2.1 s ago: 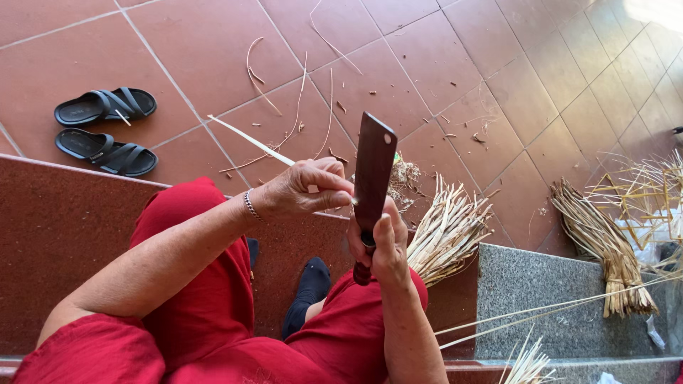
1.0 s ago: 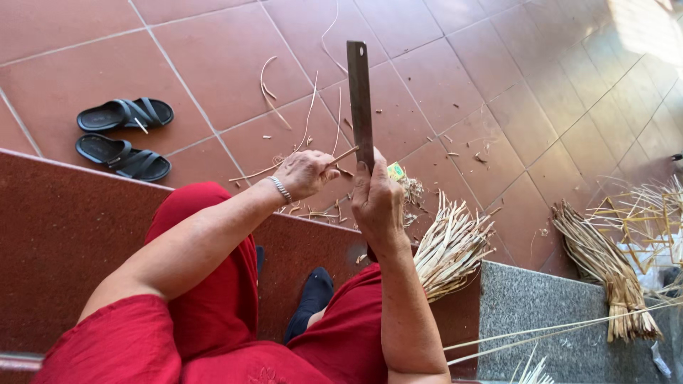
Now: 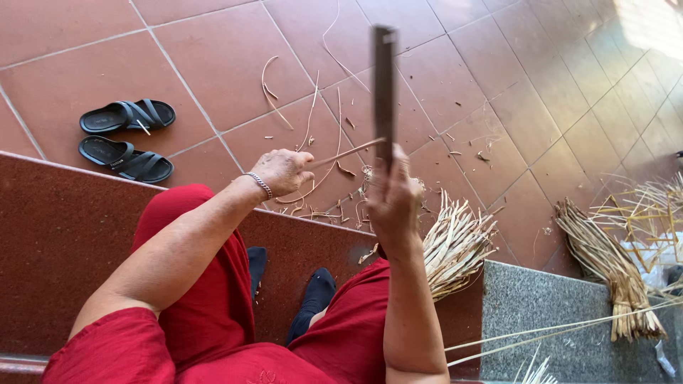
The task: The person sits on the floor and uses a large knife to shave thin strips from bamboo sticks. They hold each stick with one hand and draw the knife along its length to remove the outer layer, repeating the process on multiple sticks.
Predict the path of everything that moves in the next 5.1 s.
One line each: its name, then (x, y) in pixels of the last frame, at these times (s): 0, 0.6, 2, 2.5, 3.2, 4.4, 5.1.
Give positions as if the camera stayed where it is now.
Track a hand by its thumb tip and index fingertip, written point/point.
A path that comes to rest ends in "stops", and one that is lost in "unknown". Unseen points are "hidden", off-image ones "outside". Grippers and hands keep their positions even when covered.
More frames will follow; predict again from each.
large knife with wooden handle: (383, 126) (353, 135) (314, 81) (292, 85) (324, 140) (350, 146) (365, 133)
long yellowish bamboo strip: (339, 156) (327, 155) (343, 120) (339, 121) (376, 82) (366, 137) (341, 170)
left hand: (321, 174)/(319, 154) (308, 160)/(308, 152) (362, 112)/(342, 116) (360, 105)/(341, 108) (321, 168)/(317, 159) (327, 194)/(333, 207) (269, 242)/(273, 257)
right hand: (380, 165)/(380, 150) (362, 163)/(364, 162) (330, 140)/(333, 134) (310, 151)/(309, 145) (327, 161)/(351, 142) (371, 160)/(376, 150) (382, 151)/(390, 147)

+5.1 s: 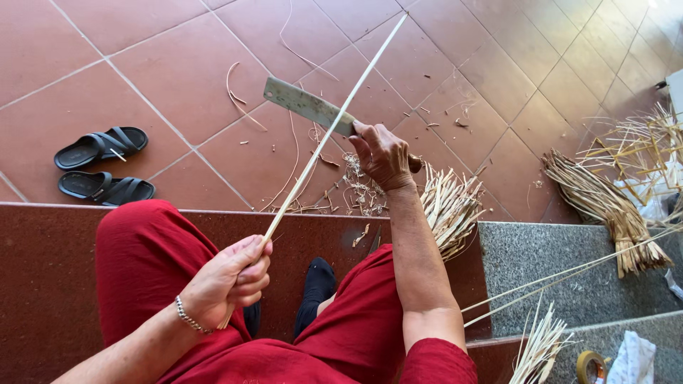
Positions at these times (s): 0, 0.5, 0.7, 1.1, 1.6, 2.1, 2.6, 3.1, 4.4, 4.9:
large knife with wooden handle: (333, 118) (353, 110) (347, 113) (324, 126) (292, 153) (306, 156) (328, 157) (336, 155) (317, 132) (338, 129)
long yellowish bamboo strip: (315, 158) (288, 203) (280, 207) (257, 215) (200, 142) (383, 93) (439, 116) (455, 140) (198, 207) (290, 195)
left hand: (257, 240)/(264, 254) (214, 291)/(221, 306) (205, 294)/(212, 310) (243, 251)/(234, 246) (173, 138)/(176, 123) (276, 155)/(282, 153) (299, 173)/(305, 186) (307, 174)/(312, 179) (282, 158)/(269, 148) (314, 165)/(309, 170)
right hand: (353, 133)/(360, 128) (366, 127)/(373, 123) (363, 127)/(371, 123) (333, 146)/(345, 131) (319, 168)/(312, 148) (323, 165)/(310, 149) (337, 175)/(324, 166) (339, 175)/(340, 171) (323, 155)/(347, 124) (346, 143)/(362, 127)

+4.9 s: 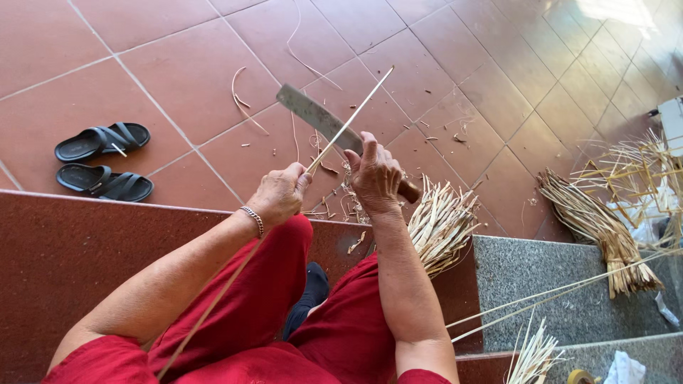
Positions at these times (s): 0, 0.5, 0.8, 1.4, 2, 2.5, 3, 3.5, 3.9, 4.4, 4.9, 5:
large knife with wooden handle: (339, 135) (355, 133) (358, 127) (365, 120) (446, 130) (433, 111) (416, 121) (312, 172) (313, 171) (320, 178) (273, 214) (273, 212)
long yellowish bamboo strip: (288, 197) (292, 215) (293, 219) (280, 226) (220, 213) (93, 204) (93, 257) (252, 171) (333, 139) (360, 120) (341, 122) (343, 122)
left hand: (314, 169)/(309, 173) (341, 167)/(334, 168) (345, 163)/(339, 167) (328, 173)/(323, 178) (234, 199)/(245, 199) (151, 171)/(152, 166) (146, 214)/(156, 213) (242, 186)/(252, 187) (234, 223)/(248, 234) (223, 243)/(234, 250) (243, 242)/(257, 246) (236, 249)/(251, 253)
right hand: (346, 149)/(363, 134) (362, 146)/(373, 138) (366, 135)/(373, 137) (364, 122)/(370, 126) (444, 136)/(445, 135) (426, 142)/(410, 125) (429, 140)/(403, 149) (318, 181)/(314, 157) (318, 174)/(313, 151) (325, 181)/(315, 163) (284, 215)/(277, 207) (288, 213)/(281, 203)

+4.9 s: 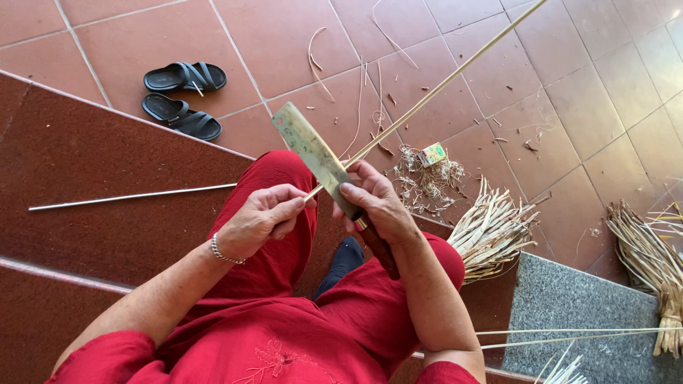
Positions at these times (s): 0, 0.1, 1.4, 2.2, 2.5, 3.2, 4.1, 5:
large knife with wooden handle: (333, 181) (333, 180) (307, 199) (321, 192) (348, 175) (383, 159) (331, 178) (333, 180)
long yellowish bamboo strip: (422, 102) (425, 103) (420, 105) (441, 109) (439, 118) (407, 139) (330, 172) (299, 183)
left hand: (298, 201)/(309, 208) (291, 207)/(303, 214) (297, 202)/(304, 203) (287, 210)/(294, 202) (277, 216)/(284, 207) (243, 227)/(255, 218) (296, 199)/(303, 185) (296, 190)/(306, 177)
right hand: (344, 184)/(338, 175) (348, 184)/(342, 172) (319, 203)/(312, 180) (334, 198)/(325, 163) (359, 180)/(353, 148) (393, 164)/(394, 142) (344, 185)/(342, 154) (345, 185)/(342, 161)

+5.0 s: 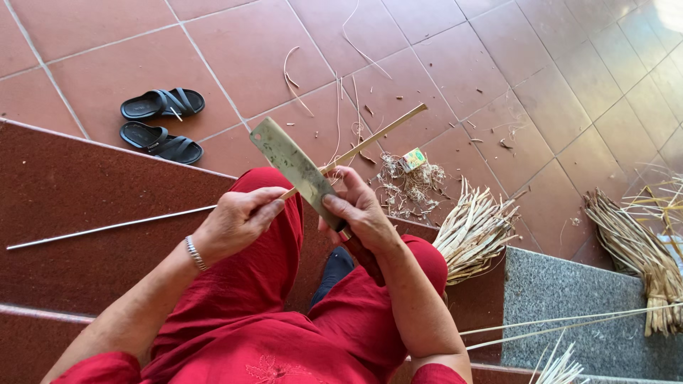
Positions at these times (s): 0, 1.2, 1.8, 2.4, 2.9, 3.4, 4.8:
large knife with wooden handle: (316, 192) (405, 165) (393, 168) (308, 209) (334, 192) (330, 193) (313, 198)
long yellowish bamboo strip: (283, 197) (213, 238) (292, 195) (373, 157) (390, 144) (398, 140) (268, 215)
left hand: (280, 205)/(289, 191) (244, 226)/(251, 217) (255, 221)/(257, 209) (286, 210)/(292, 199) (286, 220)/(294, 211) (279, 224)/(290, 221) (292, 211)/(298, 205)
right hand: (328, 196)/(323, 173) (410, 157)/(407, 134) (396, 165)/(395, 143) (319, 209)/(309, 184) (343, 195)/(336, 184) (339, 198)/(336, 186) (322, 202)/(320, 191)

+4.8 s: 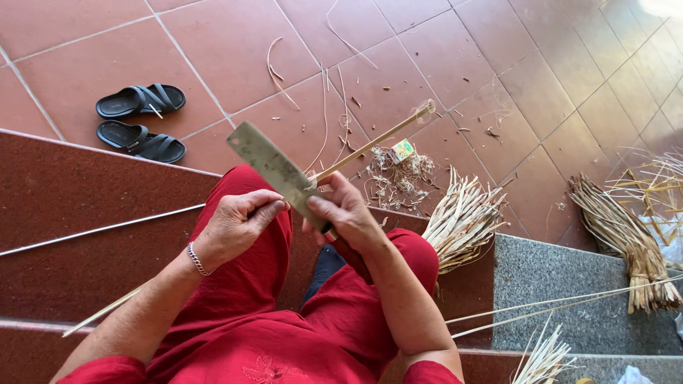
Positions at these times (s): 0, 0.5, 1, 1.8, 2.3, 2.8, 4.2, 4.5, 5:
large knife with wooden handle: (301, 194) (345, 174) (397, 166) (301, 202) (311, 195) (312, 192) (343, 175) (402, 167) (383, 176)
long yellowish bamboo strip: (256, 213) (231, 233) (207, 238) (323, 176) (316, 182) (294, 198) (208, 232) (193, 238) (235, 215)
left hand: (280, 208)/(286, 201) (254, 228)/(262, 224) (239, 218)/(249, 219) (273, 210)/(279, 212) (274, 213)/(280, 217) (256, 223)/(262, 227) (252, 218)/(259, 214) (245, 219)/(250, 215) (283, 197)/(286, 195)
right hand: (311, 198)/(309, 187) (358, 178)/(358, 166) (402, 166)/(398, 156) (314, 206)/(306, 184) (326, 199)/(322, 186) (328, 195)/(322, 179) (349, 181)/(347, 158) (406, 161)/(403, 141) (391, 180)/(390, 147)

